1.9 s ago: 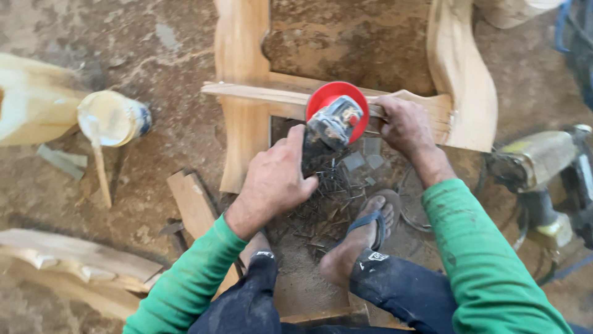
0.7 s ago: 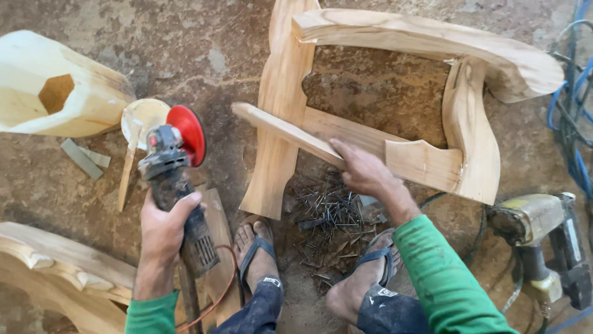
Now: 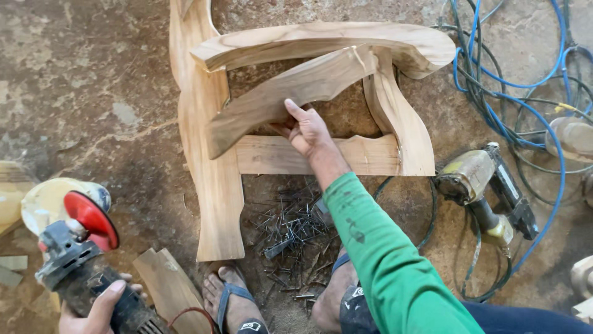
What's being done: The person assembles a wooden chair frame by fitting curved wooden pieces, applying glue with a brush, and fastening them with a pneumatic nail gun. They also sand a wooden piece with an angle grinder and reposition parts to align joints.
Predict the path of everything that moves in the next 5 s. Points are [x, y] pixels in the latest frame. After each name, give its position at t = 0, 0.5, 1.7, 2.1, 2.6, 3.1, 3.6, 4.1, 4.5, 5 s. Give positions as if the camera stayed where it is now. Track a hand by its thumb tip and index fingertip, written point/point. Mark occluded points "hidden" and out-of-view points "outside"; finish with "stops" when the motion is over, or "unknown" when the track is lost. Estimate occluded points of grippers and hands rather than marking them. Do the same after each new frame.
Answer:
angle grinder with red disc: [88, 274] [91, 268] [101, 272] [107, 257] [107, 246] [109, 254] [111, 268] [97, 268] [89, 274] [104, 276]
curved scalloped wooden piece: [292, 91] [284, 85] [288, 75] [277, 74] [271, 79] [288, 75] [289, 74] [283, 107] [242, 127] [260, 141]
left hand: [118, 285]/[110, 272] [119, 277]/[106, 263] [121, 270]/[111, 261] [130, 259]/[119, 251] [132, 247]/[120, 242] [134, 258]/[128, 252] [135, 270]/[126, 263] [126, 270]/[119, 265] [118, 274]/[109, 269] [133, 276]/[117, 268]
right hand: [289, 102]/[289, 96] [284, 91]/[290, 84] [286, 73]/[288, 81] [265, 100]/[286, 37] [263, 103]/[270, 31] [297, 91]/[303, 89] [312, 63]/[306, 70] [303, 107]/[299, 109] [258, 148]/[260, 122] [274, 154]/[280, 133]

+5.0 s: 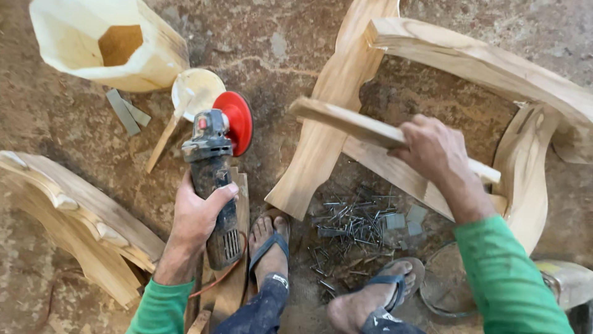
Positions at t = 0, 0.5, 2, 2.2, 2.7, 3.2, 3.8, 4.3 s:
angle grinder with red disc: [213, 173] [256, 184] [240, 185] [192, 212] outside outside outside [5, 296]
curved scalloped wooden piece: [385, 136] [387, 169] [383, 164] [387, 180] [319, 239] [319, 239] [337, 214] [354, 212]
left hand: [233, 187]/[222, 172] [272, 195]/[260, 171] [261, 190]/[246, 175] [248, 190]/[239, 178] [131, 216]/[143, 205] [90, 269]/[94, 253] [48, 271]/[40, 275] [69, 276]/[11, 296]
right hand: [389, 155]/[406, 140] [391, 179]/[406, 173] [390, 176]/[396, 156] [325, 189]/[335, 150] [205, 291]/[192, 232] [158, 316]/[142, 263] [354, 200]/[374, 164] [377, 242]/[395, 197]

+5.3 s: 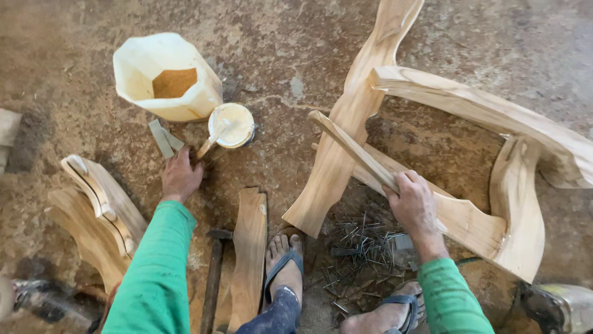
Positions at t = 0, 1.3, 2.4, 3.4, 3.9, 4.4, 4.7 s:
curved scalloped wooden piece: [375, 169] [379, 173] [366, 201] [367, 193] [374, 197] [373, 190] [374, 192]
wooden glue stick: [208, 146] [232, 157] [306, 179] [368, 250] [281, 174] [271, 157] [275, 175]
left hand: [204, 161]/[189, 142] [230, 169]/[229, 161] [293, 194]/[297, 180] [354, 259]/[370, 240] [281, 182]/[281, 166] [264, 165]/[267, 154] [277, 178]/[278, 165]
right hand: [385, 188]/[395, 178] [425, 232]/[430, 221] [413, 260]/[422, 245] [418, 251]/[426, 234] [423, 251]/[434, 237] [431, 249]/[441, 235] [431, 250]/[441, 235]

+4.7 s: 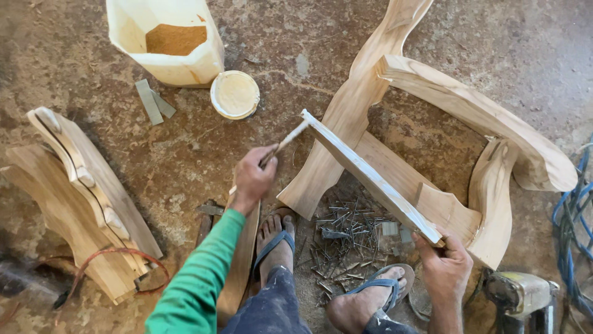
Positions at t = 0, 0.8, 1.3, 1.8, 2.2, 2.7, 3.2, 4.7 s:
curved scalloped wooden piece: [371, 178] [369, 181] [368, 181] [366, 176] [361, 165] [353, 153] [386, 71] [523, 200]
wooden glue stick: [273, 152] [270, 137] [294, 173] [320, 185] [335, 211] [349, 219] [245, 167] [298, 197]
left hand: [274, 157]/[276, 143] [264, 142]/[268, 133] [296, 187]/[304, 173] [308, 196]/[316, 181] [322, 213]/[331, 194] [305, 239]/[319, 214] [239, 184]/[253, 166] [312, 209]/[321, 192]
right hand: [417, 237]/[428, 224] [419, 237]/[429, 224] [415, 235]/[426, 223] [406, 227]/[422, 214] [398, 212]/[416, 201] [369, 183]/[389, 168] [367, 108]/[364, 100] [539, 180]/[537, 171]

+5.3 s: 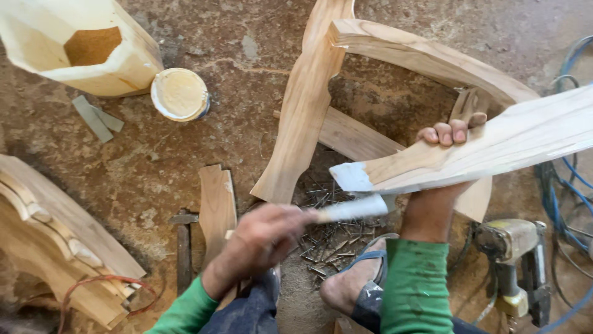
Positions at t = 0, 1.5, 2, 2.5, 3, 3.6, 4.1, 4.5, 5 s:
curved scalloped wooden piece: [477, 150] [381, 91] [388, 89] [395, 86] [382, 77] [403, 84] [400, 83] [415, 89] [401, 90]
wooden glue stick: [313, 216] [151, 126] stops
left hand: [288, 226]/[302, 209] [225, 221]/[219, 205] [225, 227]/[218, 209] [244, 205]/[240, 185] [305, 82]/[302, 66] [319, 81]/[315, 70] [325, 82]/[336, 14] [343, 81]/[361, 26] [344, 81]/[363, 28]
right hand: [495, 137]/[481, 128] [395, 99]/[396, 99] [402, 94]/[403, 96] [399, 92]/[389, 102] [362, 95]/[400, 29] [359, 92]/[395, 36] [364, 92]/[395, 38] [362, 85]/[400, 34] [445, 122]/[462, 113]

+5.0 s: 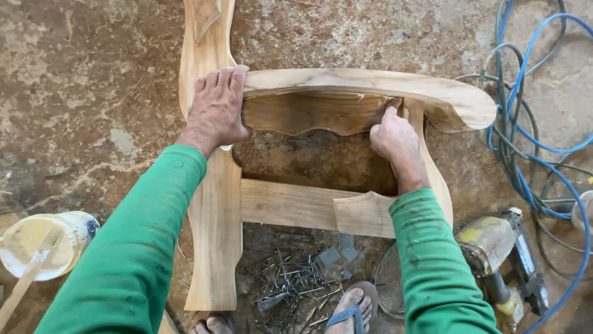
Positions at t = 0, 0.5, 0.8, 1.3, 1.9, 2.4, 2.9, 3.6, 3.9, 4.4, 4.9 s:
curved scalloped wooden piece: [320, 113] [314, 110] [325, 113] [309, 111] [321, 112] [303, 112] [310, 113] [321, 113] stops
pneumatic nail gun: [496, 255] [496, 255] [496, 255] [496, 255] [496, 255] [496, 255] [496, 255] [577, 239] [554, 141] [492, 105] [489, 104]
left hand: [249, 130]/[244, 68] [252, 131]/[247, 65] [250, 131]/[247, 63] [255, 135]/[247, 63] [259, 135]/[252, 59] [258, 151]/[260, 82] unknown
right hand: [382, 127]/[397, 110] [337, 118]/[345, 113] [273, 119]/[279, 116] [326, 120]/[325, 113] [379, 121]/[381, 123] [431, 267]/[430, 244] [474, 288]/[515, 266] [539, 252]/[560, 234] [530, 180]/[535, 150] [492, 142]/[488, 110] [491, 135]/[482, 110]

